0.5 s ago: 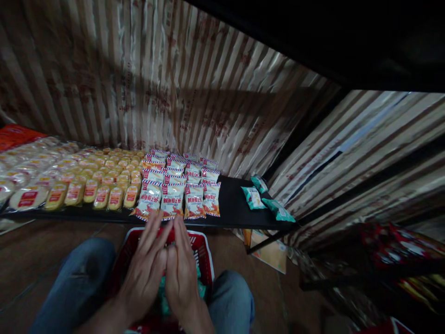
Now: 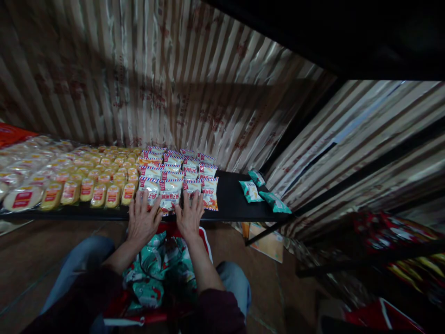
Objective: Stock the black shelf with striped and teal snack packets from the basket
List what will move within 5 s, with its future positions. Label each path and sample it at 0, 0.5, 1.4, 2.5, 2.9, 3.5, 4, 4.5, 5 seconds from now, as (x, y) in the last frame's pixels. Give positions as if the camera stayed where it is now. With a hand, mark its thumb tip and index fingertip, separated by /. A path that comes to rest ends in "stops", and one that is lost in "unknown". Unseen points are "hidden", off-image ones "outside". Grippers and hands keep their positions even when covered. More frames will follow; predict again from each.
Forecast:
left hand: (162, 214)/(161, 197) (163, 211)/(165, 196) (165, 212)/(167, 197) (164, 213)/(164, 196) (163, 212)/(164, 196) (162, 212)/(165, 196) (159, 213)/(164, 198) (160, 212)/(164, 197) (154, 220)/(156, 203)
right hand: (177, 206)/(185, 192) (180, 201)/(187, 191) (177, 204)/(185, 192) (181, 204)/(186, 192) (180, 206)/(185, 193) (179, 206)/(184, 193) (173, 206)/(176, 193) (172, 205)/(176, 192) (173, 221)/(177, 206)

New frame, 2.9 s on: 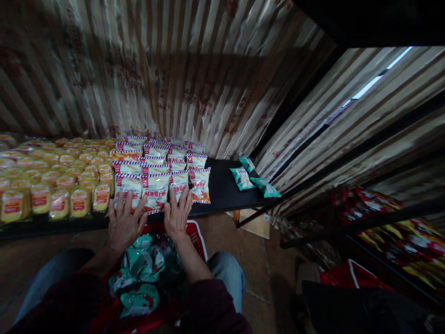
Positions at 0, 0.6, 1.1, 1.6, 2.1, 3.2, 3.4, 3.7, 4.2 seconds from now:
bunch of teal snack packets: (145, 274) (145, 274) (145, 274) (145, 274) (145, 274) (151, 273) (154, 272) stops
left hand: (148, 214)/(146, 197) (147, 214)/(148, 197) (143, 215)/(147, 199) (145, 214)/(147, 197) (138, 226)/(137, 206) (145, 268)/(148, 257) (144, 269)/(148, 261) (128, 258)/(129, 251) (141, 264)/(140, 258)
right hand: (168, 204)/(173, 189) (167, 204)/(171, 189) (159, 206)/(161, 190) (159, 205)/(162, 190) (160, 223)/(163, 206) (172, 252)/(173, 245) (181, 246)/(184, 238) (180, 245)/(186, 238) (178, 247)/(184, 238)

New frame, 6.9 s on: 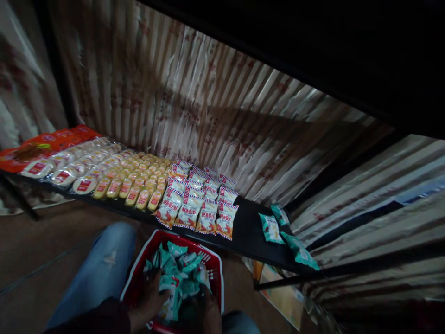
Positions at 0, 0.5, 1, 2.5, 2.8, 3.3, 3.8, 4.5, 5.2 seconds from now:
bunch of teal snack packets: (177, 276) (177, 276) (176, 273) (176, 266) stops
right hand: (195, 298)/(198, 286) (199, 286)/(199, 279) (190, 296)/(190, 276) (232, 208)/(232, 206) (237, 209)/(238, 205) (228, 219)/(236, 211) (207, 220)/(218, 211) (203, 216)/(208, 208) (198, 218)/(204, 208)

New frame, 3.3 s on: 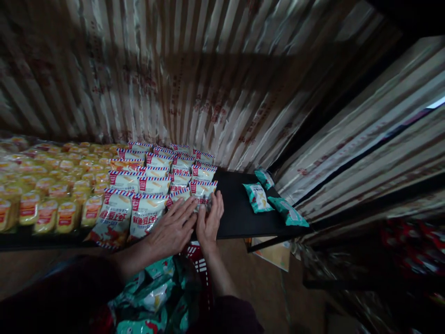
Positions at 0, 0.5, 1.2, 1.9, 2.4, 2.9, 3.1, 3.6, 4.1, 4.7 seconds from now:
striped white snack packet: (147, 217) (150, 217) (148, 213) (150, 210) (150, 210) (151, 209) (151, 208) (151, 209) (152, 209) (153, 212)
striped white snack packet: (112, 218) (115, 214) (113, 214) (116, 212) (120, 211) (121, 206) (122, 205) (121, 208) (121, 208) (120, 212)
left hand: (193, 229)/(199, 213) (149, 234)/(148, 210) (146, 231)/(143, 212) (146, 225)/(139, 204) (129, 224)/(124, 203) (131, 217)/(120, 199) (135, 218)/(127, 199) (139, 222)/(133, 203) (140, 224)/(133, 208) (149, 226)/(147, 211)
right hand: (205, 206)/(214, 192) (179, 215)/(192, 198) (171, 211)/(177, 198) (164, 216)/(172, 200) (156, 214)/(169, 198) (150, 216)/(162, 198) (149, 218)/(162, 198) (152, 219)/(163, 198) (159, 221)/(168, 201) (198, 209)/(213, 197)

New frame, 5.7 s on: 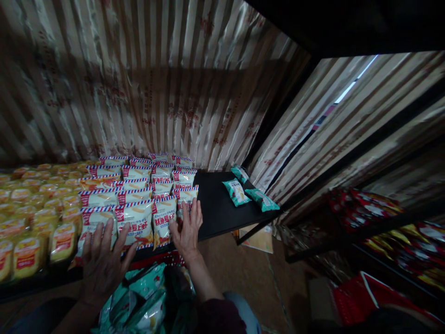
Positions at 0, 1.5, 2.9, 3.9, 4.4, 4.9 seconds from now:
striped white snack packet: (165, 221) (166, 212) stops
striped white snack packet: (97, 235) (99, 234) (106, 231) (105, 225) (100, 228) (95, 231)
left hand: (133, 243)/(129, 226) (135, 244)/(130, 227) (132, 242)/(124, 226) (121, 238)/(106, 221) unknown
right hand: (173, 219)/(184, 202) (166, 225)/(169, 206) (173, 223)/(181, 205) (135, 242)/(130, 222) (132, 246)/(129, 224) (146, 249)/(144, 227)

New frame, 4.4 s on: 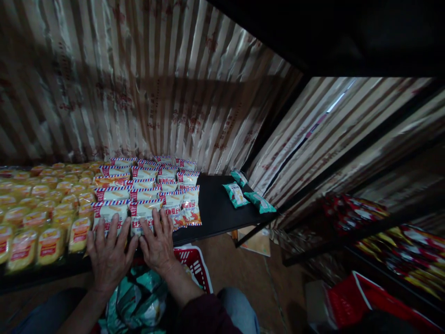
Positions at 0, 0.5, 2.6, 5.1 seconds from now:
bunch of teal snack packets: (139, 302) (139, 302) (150, 308) hidden
right hand: (142, 240)/(141, 220) (155, 243)/(154, 222) (183, 292)/(182, 280) unknown

